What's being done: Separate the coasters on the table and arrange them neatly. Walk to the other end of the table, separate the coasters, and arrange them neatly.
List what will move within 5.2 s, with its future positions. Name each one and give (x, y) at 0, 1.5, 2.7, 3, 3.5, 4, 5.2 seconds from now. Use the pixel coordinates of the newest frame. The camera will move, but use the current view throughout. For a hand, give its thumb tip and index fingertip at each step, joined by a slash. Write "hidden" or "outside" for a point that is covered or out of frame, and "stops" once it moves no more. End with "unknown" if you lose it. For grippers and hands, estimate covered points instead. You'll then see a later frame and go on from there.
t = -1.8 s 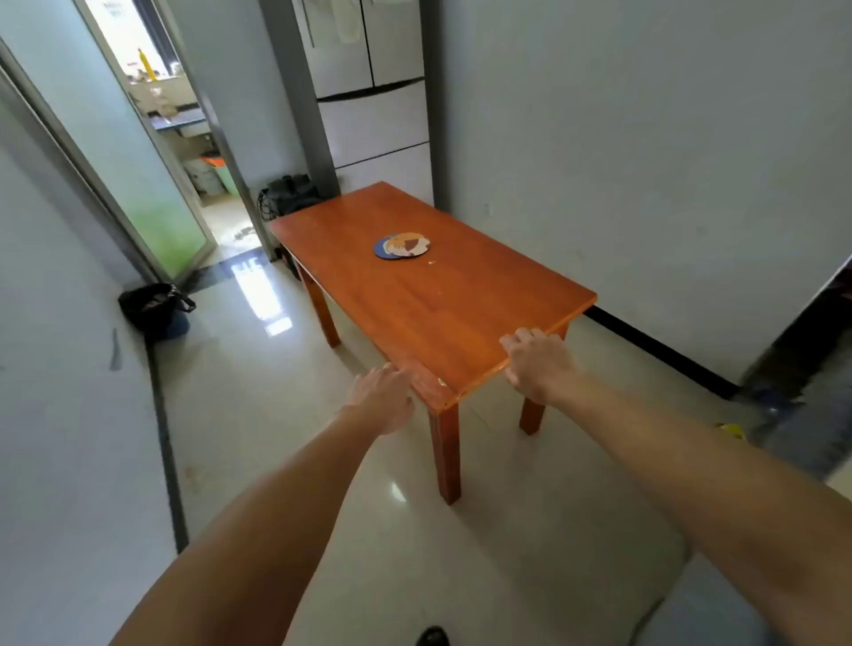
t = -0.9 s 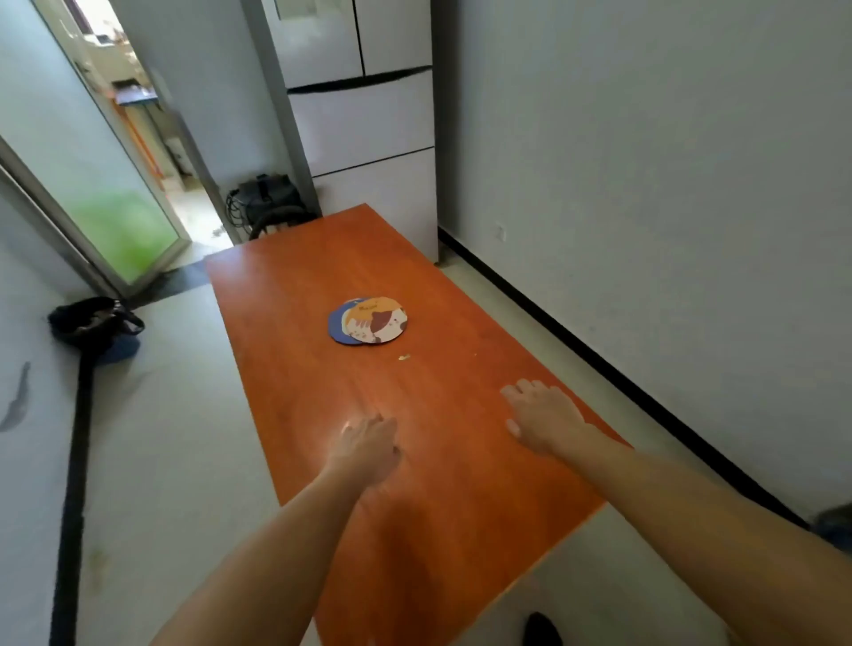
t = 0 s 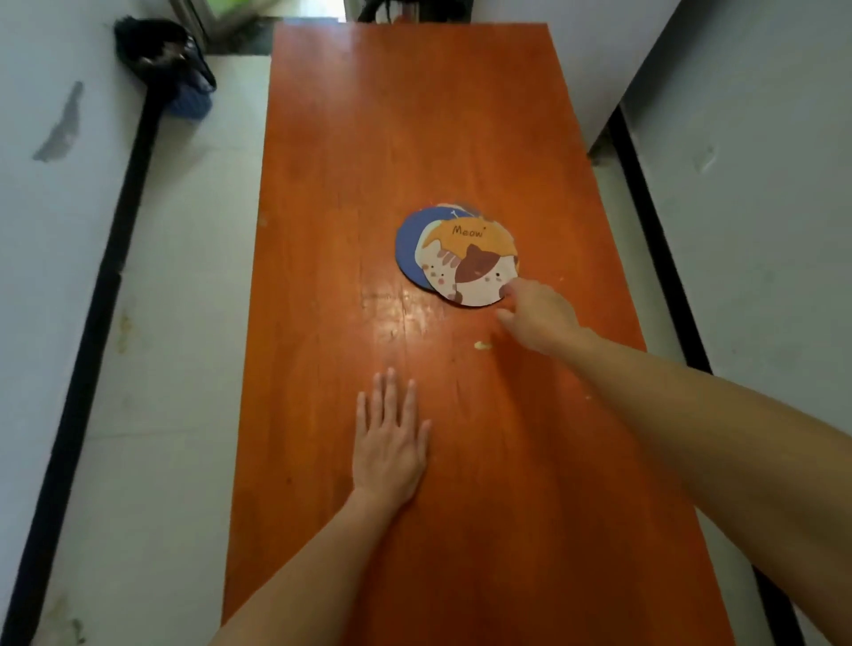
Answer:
orange Meow cat coaster: (470, 261) (493, 602) (498, 627) (505, 620) stops
left hand: (428, 419)/(409, 380) (405, 645)/(383, 599) outside/(389, 603) outside outside outside (195, 129)/(202, 135)
right hand: (500, 309)/(507, 295) (550, 614)/(542, 625) outside/(572, 603) outside/(527, 616) outside outside/(6, 486) (305, 216)/(327, 224)

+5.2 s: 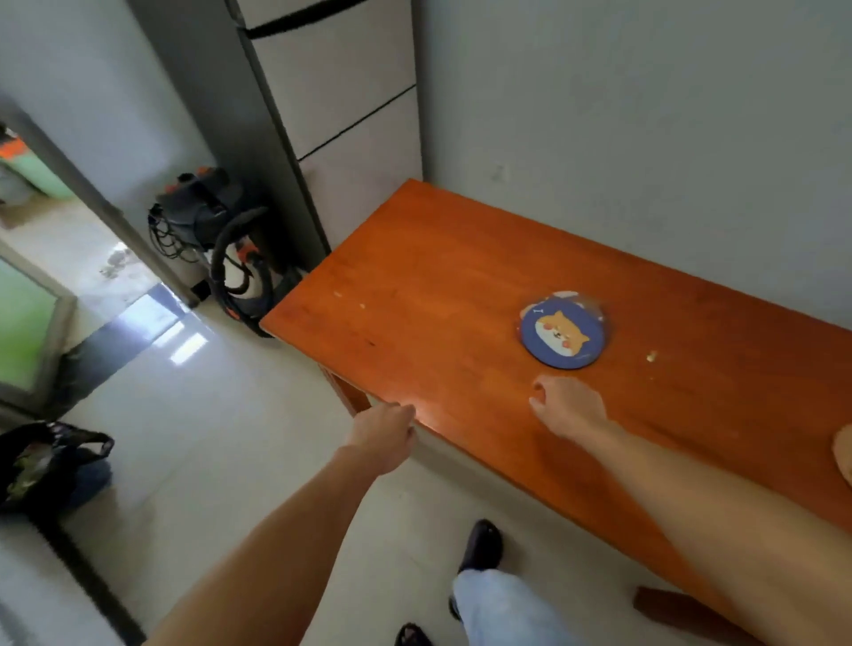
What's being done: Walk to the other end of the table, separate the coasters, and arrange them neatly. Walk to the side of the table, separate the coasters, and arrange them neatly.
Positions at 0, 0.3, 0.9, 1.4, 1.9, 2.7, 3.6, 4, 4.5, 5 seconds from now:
blue shiba dog coaster: (562, 333) (563, 333) (567, 337) (508, 411) stops
left hand: (412, 422)/(405, 424) (457, 378)/(452, 377) (463, 385)/(461, 366) (461, 388)/(463, 364) (466, 392)/(463, 365) (431, 375)/(433, 371) (97, 291)/(103, 294) (149, 218)/(151, 224) (254, 165)/(257, 169) (360, 154)/(366, 160)
right hand: (529, 395)/(533, 387) (577, 348)/(600, 344) (579, 353)/(586, 353) (532, 419)/(539, 430) (528, 424)/(554, 417) (502, 363)/(511, 348) (182, 261)/(188, 255) (221, 217)/(227, 214) (327, 185)/(337, 185) (393, 198)/(407, 204)

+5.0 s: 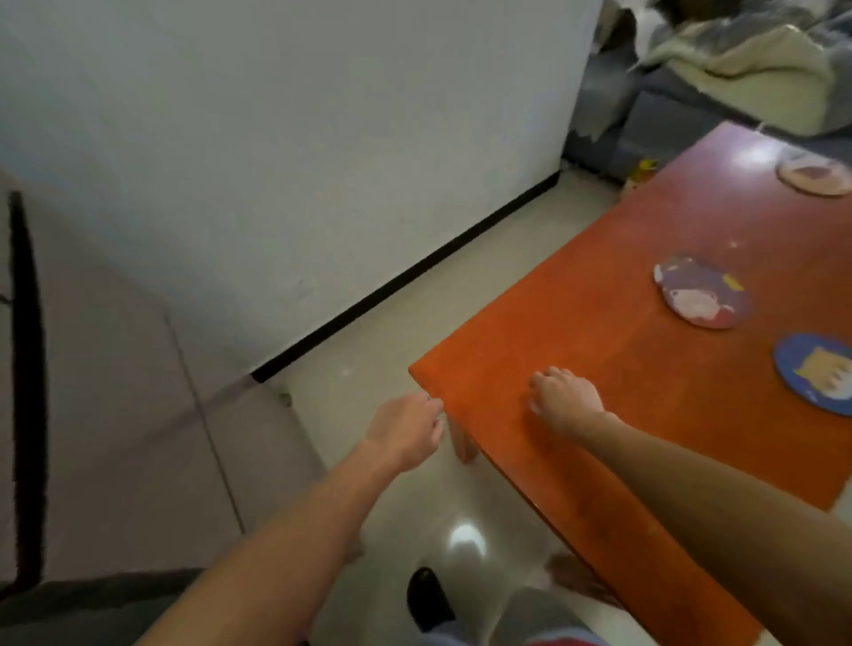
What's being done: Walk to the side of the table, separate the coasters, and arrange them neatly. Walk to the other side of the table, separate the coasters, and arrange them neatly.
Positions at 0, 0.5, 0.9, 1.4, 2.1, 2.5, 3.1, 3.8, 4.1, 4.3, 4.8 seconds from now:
purple coaster with pink bear and balloon: (703, 296) (703, 296) (707, 297) (708, 308) (597, 435) (569, 455) (561, 463) (563, 461) (569, 446) stops
left hand: (442, 417)/(436, 412) (534, 370)/(527, 369) (552, 367)/(556, 348) (547, 375)/(555, 349) (549, 369)/(556, 345) (549, 370)/(556, 346) (536, 436)/(544, 411) (547, 429)/(563, 409) (548, 382)/(555, 377) (549, 294)/(544, 295) (463, 152)/(454, 157)
right hand: (528, 396)/(531, 382) (652, 385)/(664, 381) (702, 304)/(735, 312) (730, 306)/(735, 324) (609, 454)/(604, 468) (581, 472)/(579, 491) (576, 484)/(590, 505) (572, 478)/(585, 504) (614, 404)/(641, 410) (609, 286)/(622, 281) (525, 155)/(532, 148)

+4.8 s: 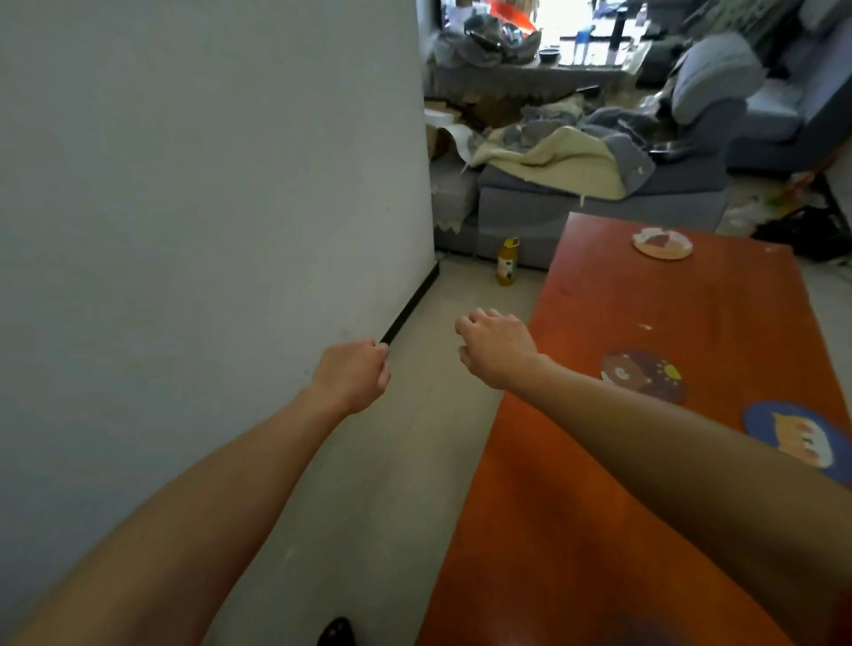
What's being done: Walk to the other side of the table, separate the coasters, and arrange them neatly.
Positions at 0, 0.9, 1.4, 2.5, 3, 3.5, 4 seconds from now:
purple coaster with brown bear and sun: (642, 378) (642, 378) (642, 378) (640, 374) (633, 369) (568, 353) (558, 357)
left hand: (387, 358)/(377, 361) (343, 261)/(342, 264) (442, 210)/(443, 214) (592, 295)/(591, 300) (587, 297)/(585, 302) (573, 302)/(576, 309) (571, 322)/(594, 327)
right hand: (460, 341)/(461, 328) (413, 268)/(419, 262) (496, 233)/(506, 230) (641, 376)/(667, 403) (635, 378)/(622, 381) (558, 362)/(554, 355) (555, 364)/(569, 386)

